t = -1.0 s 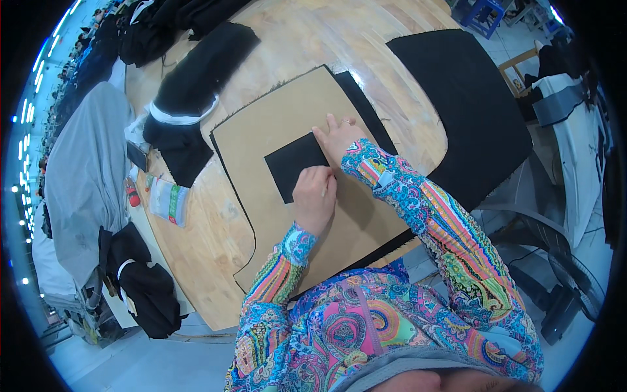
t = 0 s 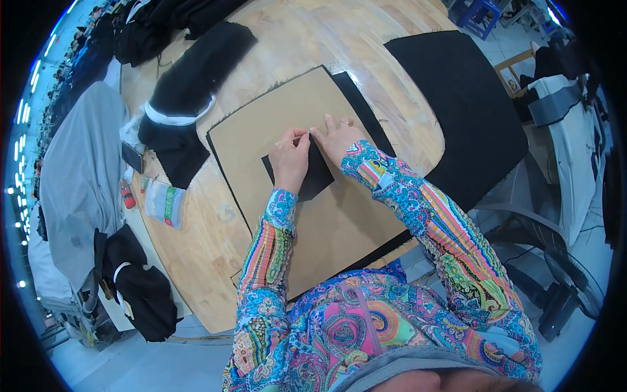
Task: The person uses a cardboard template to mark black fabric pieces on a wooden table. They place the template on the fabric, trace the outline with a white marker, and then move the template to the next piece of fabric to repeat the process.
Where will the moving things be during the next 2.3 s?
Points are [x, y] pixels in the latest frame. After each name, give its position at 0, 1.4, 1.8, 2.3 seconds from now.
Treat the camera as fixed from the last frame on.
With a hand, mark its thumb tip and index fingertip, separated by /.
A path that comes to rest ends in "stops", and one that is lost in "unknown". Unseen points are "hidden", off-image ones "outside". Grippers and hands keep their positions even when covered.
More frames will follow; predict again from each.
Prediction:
brown cardboard template: [306, 184] [309, 183] [286, 179] [139, 246]
white marking pencil: [298, 138] [250, 244] [229, 241] hidden
left hand: [305, 135]/[303, 134] [253, 225]/[249, 221] [242, 225]/[231, 224] [142, 294]/[140, 299]
right hand: [331, 147]/[315, 128] [375, 148]/[380, 124] [395, 171]/[391, 155] [395, 196]/[403, 175]

